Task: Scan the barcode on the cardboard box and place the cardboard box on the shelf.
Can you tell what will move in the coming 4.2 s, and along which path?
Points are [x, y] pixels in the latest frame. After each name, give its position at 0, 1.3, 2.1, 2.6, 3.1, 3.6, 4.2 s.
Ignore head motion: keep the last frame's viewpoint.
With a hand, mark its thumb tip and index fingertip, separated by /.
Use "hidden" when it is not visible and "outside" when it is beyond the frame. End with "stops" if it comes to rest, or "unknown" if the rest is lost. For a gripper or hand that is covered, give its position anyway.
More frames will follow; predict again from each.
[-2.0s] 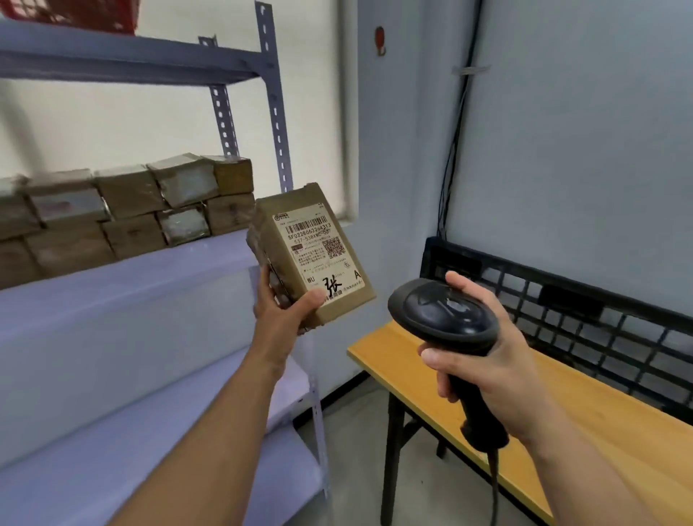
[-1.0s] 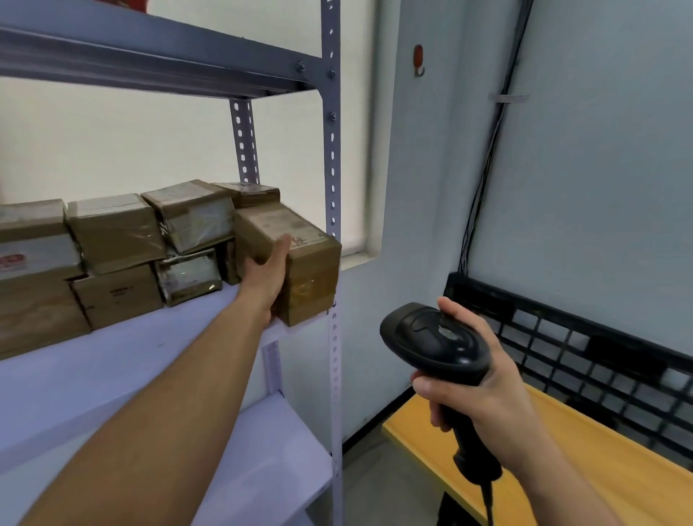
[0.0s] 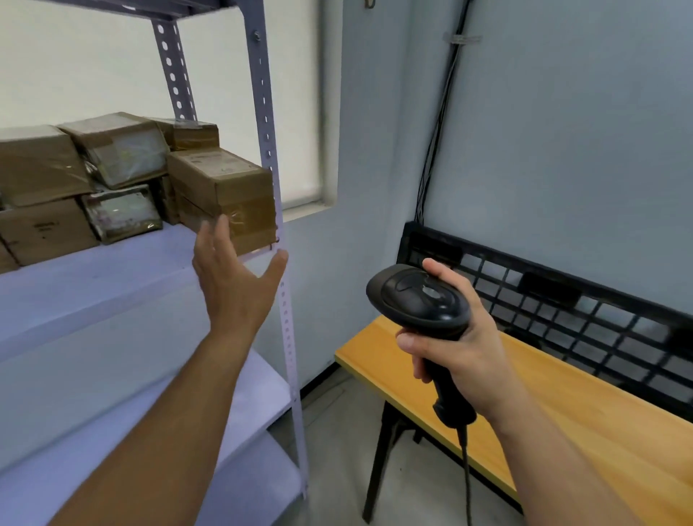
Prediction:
black handheld barcode scanner: [424, 314] outside outside outside outside outside [684, 404]
cardboard box marked 5 0555: hidden outside outside outside outside outside [573, 342]
left hand: [283, 248]/[229, 219] outside outside outside outside outside/[678, 401] [479, 359]/[394, 284]
right hand: [396, 347]/[418, 263] outside outside outside outside outside [661, 453]/[665, 330]

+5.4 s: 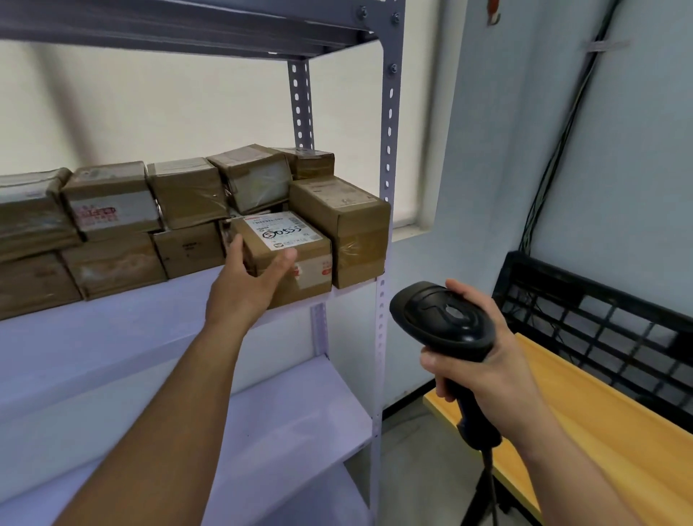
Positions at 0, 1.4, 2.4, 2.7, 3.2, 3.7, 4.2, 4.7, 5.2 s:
cardboard box marked 5 0555: [281, 255] hidden hidden hidden hidden hidden hidden hidden [302, 276]
left hand: [287, 245]/[241, 229] outside unknown

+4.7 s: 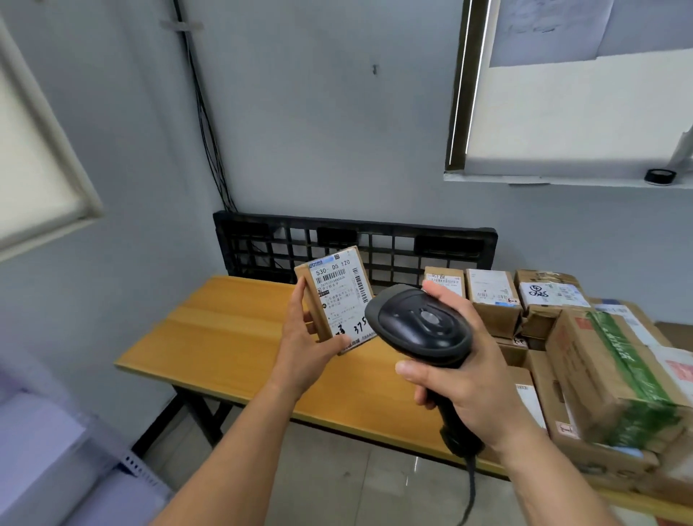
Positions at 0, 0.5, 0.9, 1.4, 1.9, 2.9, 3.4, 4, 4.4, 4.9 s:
black handheld barcode scanner: [426, 338] [181, 298] outside outside outside outside [197, 352] [473, 392] [631, 418] outside
small cardboard box marked 3753: [337, 300] [32, 274] outside outside outside outside hidden hidden hidden hidden
cardboard box with green tape: [614, 377] [614, 377] [614, 377] [614, 377] [614, 377] [614, 377] [614, 377] [614, 377] [614, 377] [591, 362]
left hand: [348, 340]/[305, 277] [115, 313]/[34, 262] outside outside outside outside [179, 355]/[171, 330] [415, 387]/[392, 346] [528, 393]/[497, 346] [661, 378]/[620, 333]
right hand: [400, 375]/[421, 285] [157, 342]/[177, 245] outside outside outside outside [162, 393]/[201, 305] [444, 429]/[464, 338] [593, 446]/[621, 357] outside

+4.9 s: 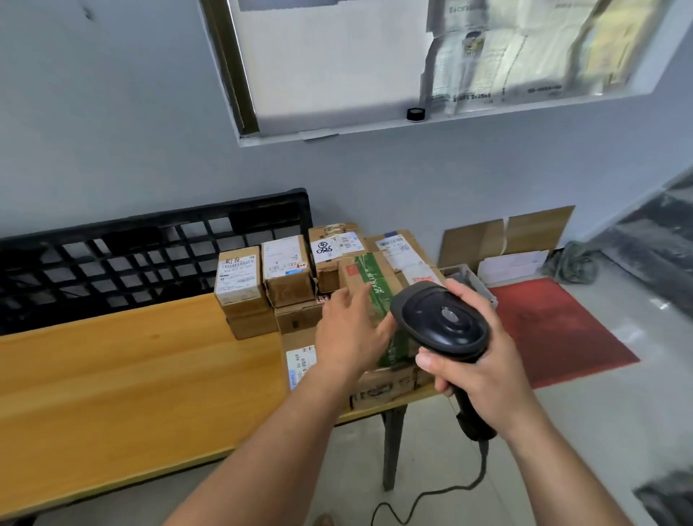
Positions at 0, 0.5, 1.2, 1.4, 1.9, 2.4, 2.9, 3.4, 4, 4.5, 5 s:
black handheld barcode scanner: [446, 333] [463, 338] [438, 355] [414, 361] [355, 385] [336, 421] [273, 439] outside hidden hidden hidden
cardboard box with green tape: [374, 298] [365, 309] [343, 308] [324, 297] [241, 279] [196, 301] [135, 324] outside hidden hidden hidden
left hand: [394, 306]/[368, 274] [395, 306]/[350, 290] [337, 344]/[291, 304] [326, 355]/[278, 297] [242, 343]/[171, 274] [201, 372]/[112, 302] [134, 403]/[29, 338] outside unknown
right hand: [416, 362]/[441, 281] [433, 365]/[462, 287] [408, 387]/[432, 301] [386, 392]/[409, 306] [326, 430]/[340, 315] [308, 475]/[312, 357] [245, 495]/[253, 364] outside unknown

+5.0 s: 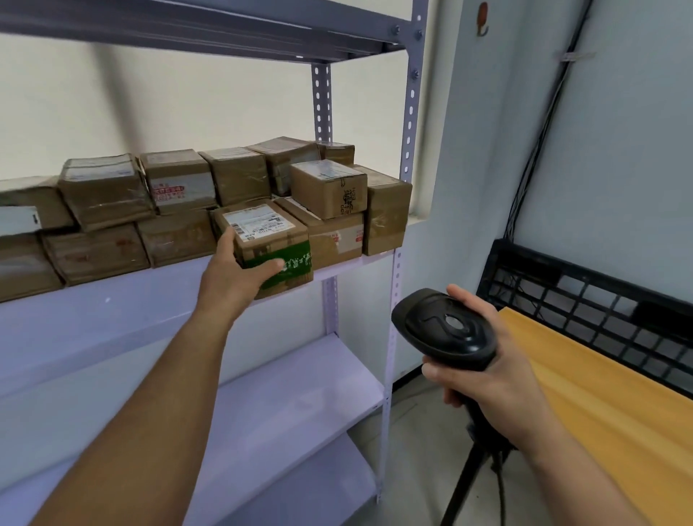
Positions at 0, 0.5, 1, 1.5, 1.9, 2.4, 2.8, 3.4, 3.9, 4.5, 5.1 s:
black handheld barcode scanner: [450, 342] [486, 359] outside hidden hidden hidden hidden hidden hidden hidden hidden
left hand: [278, 256]/[238, 223] [282, 278]/[228, 241] [482, 436]/[443, 383] outside outside outside outside outside outside outside outside
right hand: [424, 377]/[445, 293] [457, 396]/[482, 307] outside unknown

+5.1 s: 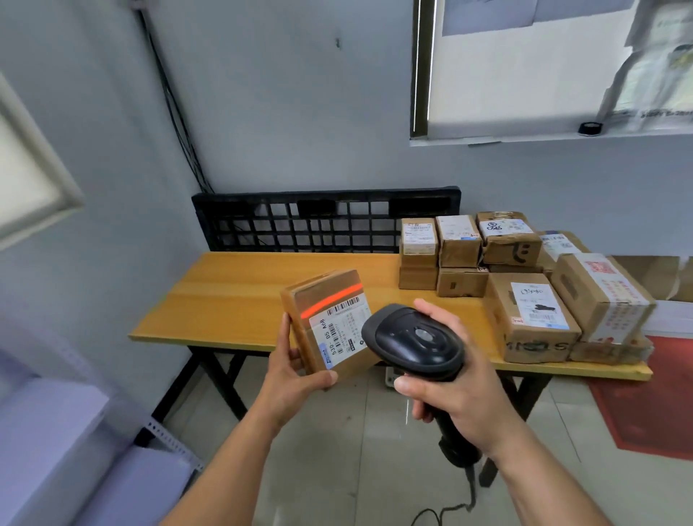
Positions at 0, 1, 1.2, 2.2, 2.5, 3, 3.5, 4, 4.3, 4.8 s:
black handheld barcode scanner: [420, 354] outside outside outside outside outside [199, 428] [480, 384] [553, 354] [619, 314]
cardboard box with orange-tinted tape: [330, 324] outside outside outside outside outside hidden hidden hidden hidden
left hand: [337, 379]/[288, 312] outside outside outside outside outside [171, 418]/[136, 372] [391, 376]/[358, 326] [460, 348]/[431, 304] [518, 298]/[491, 264]
right hand: [395, 386]/[413, 302] outside outside outside outside outside [160, 476]/[191, 355] [448, 420]/[474, 318] [519, 380]/[552, 300] [585, 335]/[622, 270]

